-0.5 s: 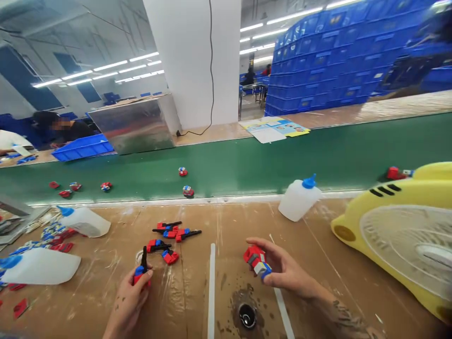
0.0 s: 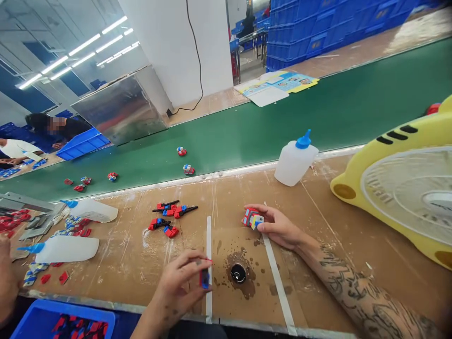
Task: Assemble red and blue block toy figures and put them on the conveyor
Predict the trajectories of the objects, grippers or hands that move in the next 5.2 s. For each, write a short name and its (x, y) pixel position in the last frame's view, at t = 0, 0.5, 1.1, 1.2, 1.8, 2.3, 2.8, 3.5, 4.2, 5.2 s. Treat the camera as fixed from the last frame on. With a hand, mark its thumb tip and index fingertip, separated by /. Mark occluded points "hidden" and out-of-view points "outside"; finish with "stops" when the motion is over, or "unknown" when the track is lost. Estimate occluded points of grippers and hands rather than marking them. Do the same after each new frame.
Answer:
red and blue toy figure body: (252, 219) (264, 216) (261, 214) (258, 216) (245, 219) (240, 170) (244, 160) (250, 147) stops
red and blue toy figure body: (189, 169) (189, 169) (189, 169) (189, 169) (189, 169) (189, 169) (235, 173) (274, 217) (266, 216) (254, 224)
red and blue toy arm with black gun: (205, 277) (244, 281) (242, 277) (241, 271) (227, 213) (228, 158) (211, 140) (250, 143) stops
red and blue toy arm with black gun: (182, 211) (182, 211) (182, 211) (182, 211) (182, 211) (182, 211) (182, 212) (183, 214) (191, 216) (230, 280)
left hand: (205, 282)/(210, 265) (234, 290)/(246, 289) (225, 282)/(245, 284) (225, 276)/(241, 273) (237, 226)/(236, 217) (249, 173)/(237, 164) (220, 152)/(216, 151) (181, 204)/(183, 198) (197, 216)/(193, 222) (226, 283)/(244, 285)
right hand: (258, 228)/(247, 207) (257, 228)/(250, 209) (257, 228)/(250, 208) (257, 231)/(249, 209) (246, 235)/(244, 213) (243, 186)/(247, 168) (225, 169)/(226, 165) (270, 217)/(256, 205) (277, 218)/(260, 207) (274, 229)/(257, 211)

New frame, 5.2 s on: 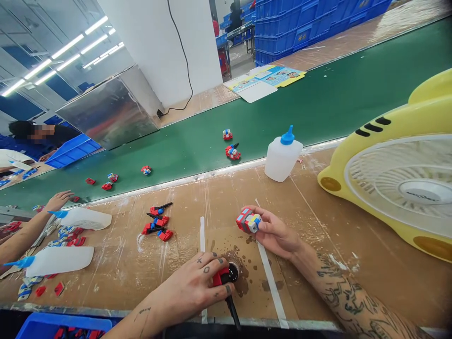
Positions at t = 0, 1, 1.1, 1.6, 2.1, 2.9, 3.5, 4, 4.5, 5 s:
red and blue toy figure body: (248, 221) (225, 202) (214, 187) (236, 164) (257, 141) stops
red and blue toy figure body: (227, 135) (227, 135) (227, 135) (221, 136) (215, 137) (254, 225) (251, 221) (249, 225) (240, 236) (236, 222)
red and blue toy arm with black gun: (224, 280) (219, 202) (212, 186) (231, 154) (242, 147) (242, 147) (242, 147) (242, 147) (242, 147) hidden
red and blue toy arm with black gun: (150, 228) (150, 228) (150, 228) (150, 228) (150, 228) (137, 237) (207, 283) (228, 282) (216, 239) (218, 219)
left hand: (217, 284)/(234, 285) (224, 206)/(220, 194) (224, 186)/(213, 180) (222, 155)/(218, 153) (217, 169)/(209, 160) (146, 235)/(146, 235) (206, 296)/(211, 277) (224, 286)/(231, 289) (219, 252)/(216, 234) (229, 240)/(220, 220)
right hand: (259, 228)/(245, 211) (225, 214)/(223, 195) (218, 196)/(212, 182) (228, 128)/(231, 123) (210, 138)/(212, 133) (257, 224)/(243, 216) (260, 228)/(243, 215) (260, 232)/(243, 216) (235, 258)/(230, 229) (230, 248)/(224, 226)

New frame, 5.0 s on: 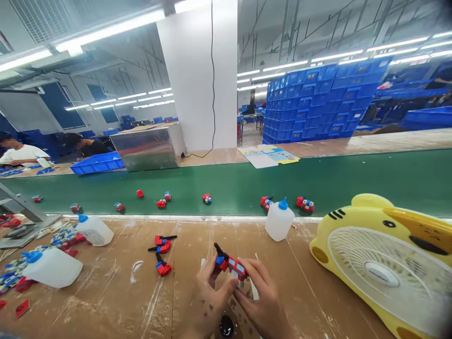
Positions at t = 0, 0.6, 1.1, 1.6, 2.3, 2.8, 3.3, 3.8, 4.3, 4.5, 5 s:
red and blue toy figure body: (237, 269) hidden hidden (303, 197) stops
red and blue toy figure body: (206, 198) (206, 198) (211, 193) (231, 277) (261, 296) (255, 294) (230, 277) (222, 201) (264, 194) stops
red and blue toy figure body: (161, 203) (161, 203) (161, 203) (161, 203) (161, 203) (161, 203) (161, 203) (161, 203) (199, 199) (204, 205) (254, 277)
red and blue toy arm with black gun: (222, 261) hidden hidden (257, 201) (257, 201) (257, 201) (257, 201) (257, 201) hidden hidden hidden
red and blue toy arm with black gun: (162, 240) (162, 240) (165, 241) (168, 241) (214, 335) (216, 335) (220, 290) (235, 203) (247, 201) stops
red and blue toy arm with black gun: (162, 248) (162, 248) (162, 248) (162, 248) (162, 248) (162, 248) (162, 248) (162, 248) (162, 248) (192, 251) (205, 268)
right hand: (236, 285)/(235, 260) (216, 190)/(218, 187) (211, 198)/(212, 195) (239, 293)/(234, 268) (261, 313)/(258, 287) (253, 322)/(253, 288) (229, 302)/(237, 278) (219, 208)/(220, 201) (194, 201)/(195, 199) (205, 209)/(203, 203) (245, 276)/(251, 270)

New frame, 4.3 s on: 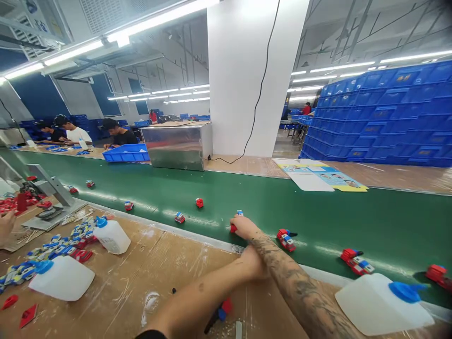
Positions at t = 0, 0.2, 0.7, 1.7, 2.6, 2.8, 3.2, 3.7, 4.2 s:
red and blue toy figure body: (234, 227) (245, 243) outside outside outside outside (323, 305) (354, 264) (354, 264)
red and blue toy figure body: (239, 214) (239, 214) (239, 214) (239, 214) (239, 214) (239, 214) (290, 223) (326, 310) outside
red and blue toy arm with black gun: (223, 310) (224, 310) outside outside outside (282, 315) (267, 225) (276, 233) (276, 233)
right hand: (226, 226)/(227, 223) (245, 248)/(243, 238) outside outside outside outside/(300, 331) (285, 221)/(290, 217) (319, 302)/(309, 286) outside

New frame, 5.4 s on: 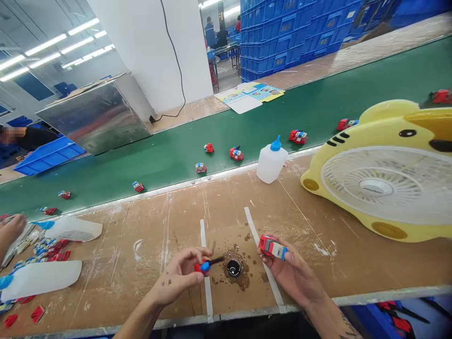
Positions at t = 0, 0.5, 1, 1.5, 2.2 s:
red and blue toy figure body: (273, 249) (269, 250) (277, 252) (245, 257) (198, 162)
red and blue toy figure body: (201, 169) (201, 169) (201, 169) (201, 169) (219, 155)
red and blue toy arm with black gun: (205, 266) (215, 268) (234, 278) (221, 255) (196, 157)
left hand: (206, 276)/(205, 268) (209, 270)/(226, 268) (230, 282)/(248, 283) (226, 266)/(224, 245) (206, 165)/(198, 158)
right hand: (285, 252)/(268, 234) (279, 264)/(265, 238) (283, 270)/(269, 243) (246, 278)/(243, 247) (218, 158)/(222, 151)

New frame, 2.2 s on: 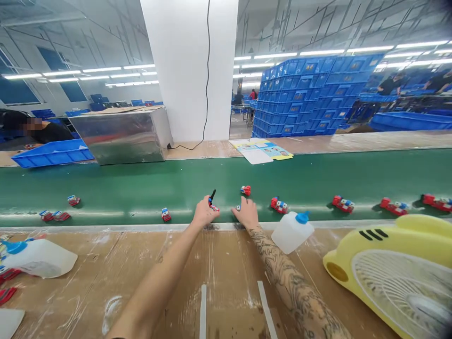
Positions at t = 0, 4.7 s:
red and blue toy figure body: (213, 207) (237, 265)
red and blue toy figure body: (238, 207) (246, 287)

